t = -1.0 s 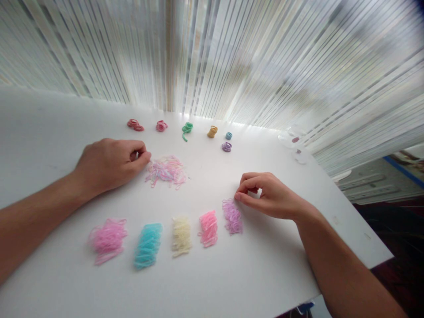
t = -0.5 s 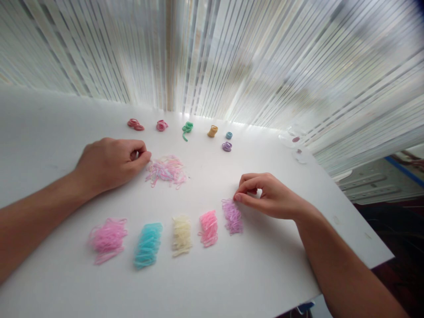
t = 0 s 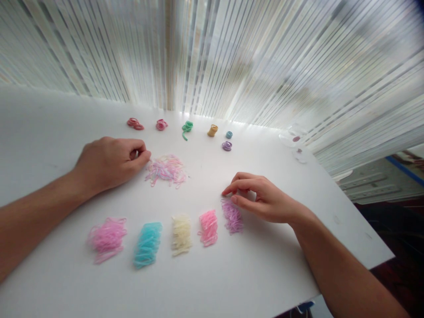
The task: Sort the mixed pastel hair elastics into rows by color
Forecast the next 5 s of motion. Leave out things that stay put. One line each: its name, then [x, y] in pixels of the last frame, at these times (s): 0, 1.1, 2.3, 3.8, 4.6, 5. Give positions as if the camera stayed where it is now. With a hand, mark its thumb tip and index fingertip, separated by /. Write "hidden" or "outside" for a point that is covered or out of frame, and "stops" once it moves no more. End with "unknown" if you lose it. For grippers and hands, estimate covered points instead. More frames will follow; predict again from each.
right hand: [234, 198]/[224, 198] [239, 197]/[226, 197] [223, 168]/[223, 170] [178, 154]/[177, 154] [188, 171]/[186, 171] [188, 167]/[188, 167]

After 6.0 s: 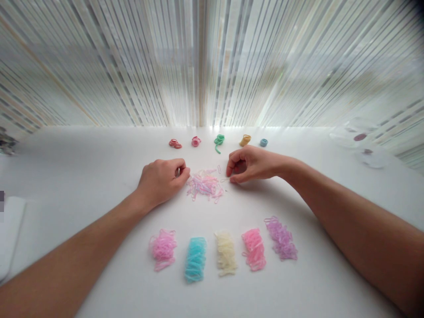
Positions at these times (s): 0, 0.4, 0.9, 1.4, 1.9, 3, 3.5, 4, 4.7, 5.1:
pale yellow hair elastic: [224, 180] [224, 179] [223, 179] [231, 177] [243, 225] [226, 275] [225, 277] [225, 277] hidden hidden
right hand: [233, 181]/[230, 178] [232, 181]/[229, 180] [232, 180]/[231, 180] [238, 178]/[239, 179] [255, 223]/[255, 227] [240, 268]/[242, 280] [239, 270]/[240, 283] [259, 230]/[258, 236] [219, 164]/[217, 164] [218, 174]/[214, 176]

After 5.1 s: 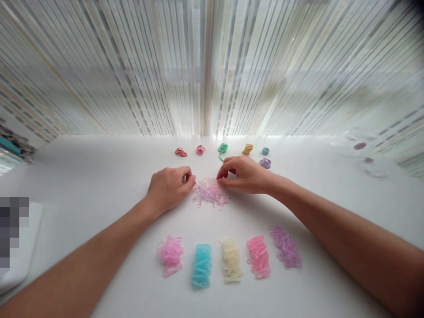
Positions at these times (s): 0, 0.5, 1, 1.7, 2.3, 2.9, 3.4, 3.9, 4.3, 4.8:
pale yellow hair elastic: hidden [214, 182] [218, 180] [228, 182] [232, 187] [230, 191] [239, 192] [243, 256] [235, 282] [233, 279]
right hand: [222, 181]/[219, 183] [221, 182]/[219, 185] [228, 176]/[227, 180] [239, 180]/[240, 184] [241, 185]/[241, 185] [241, 190]/[240, 192] [249, 191]/[250, 194] [258, 252]/[257, 258] [253, 276]/[250, 288] [249, 275]/[249, 286]

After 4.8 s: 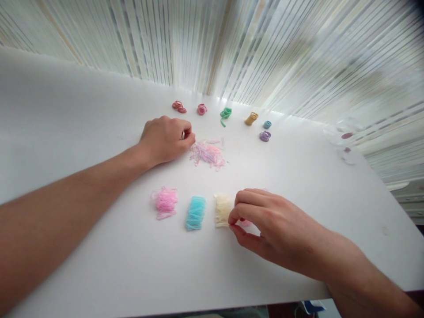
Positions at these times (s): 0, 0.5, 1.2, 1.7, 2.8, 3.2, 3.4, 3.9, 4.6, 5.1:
right hand: [236, 223]/[234, 231] [236, 223]/[235, 231] [250, 205]/[248, 210] [253, 159]/[252, 162] [226, 150]/[222, 150] [224, 150]/[222, 149] [224, 150]/[222, 150] [224, 150]/[222, 152] [230, 155]/[230, 157] [226, 153]/[226, 152]

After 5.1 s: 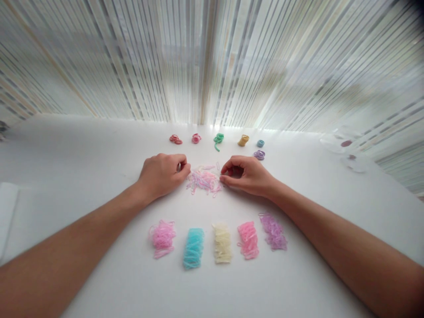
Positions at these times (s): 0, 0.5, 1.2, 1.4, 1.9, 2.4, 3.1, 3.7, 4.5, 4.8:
pale yellow hair elastic: hidden hidden hidden [218, 175] [219, 175] [219, 174] [220, 173] [221, 170] [223, 169] [229, 167]
right hand: [223, 177]/[223, 175] [223, 175]/[221, 177] [224, 175]/[223, 176] [224, 176]/[223, 176] [226, 177]/[224, 176] [226, 176]/[224, 176] [227, 175]/[225, 175] [226, 171]/[226, 172] [228, 169]/[228, 170] [235, 166]/[234, 168]

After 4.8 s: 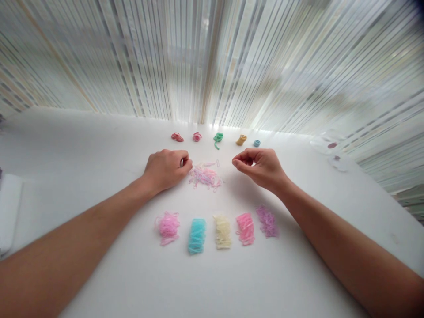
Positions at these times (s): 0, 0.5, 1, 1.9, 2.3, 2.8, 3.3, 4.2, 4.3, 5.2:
pale yellow hair elastic: [229, 163] [238, 206] [230, 242] [225, 246] [224, 252] [223, 252] [223, 250] hidden hidden hidden
right hand: [234, 162]/[233, 165] [246, 203]/[246, 210] [243, 241]/[239, 250] [237, 245]/[234, 252] [236, 254]/[233, 259] [230, 257]/[225, 260] [231, 258]/[226, 264] [236, 141]/[233, 145] [227, 149]/[224, 152] [222, 164]/[221, 165]

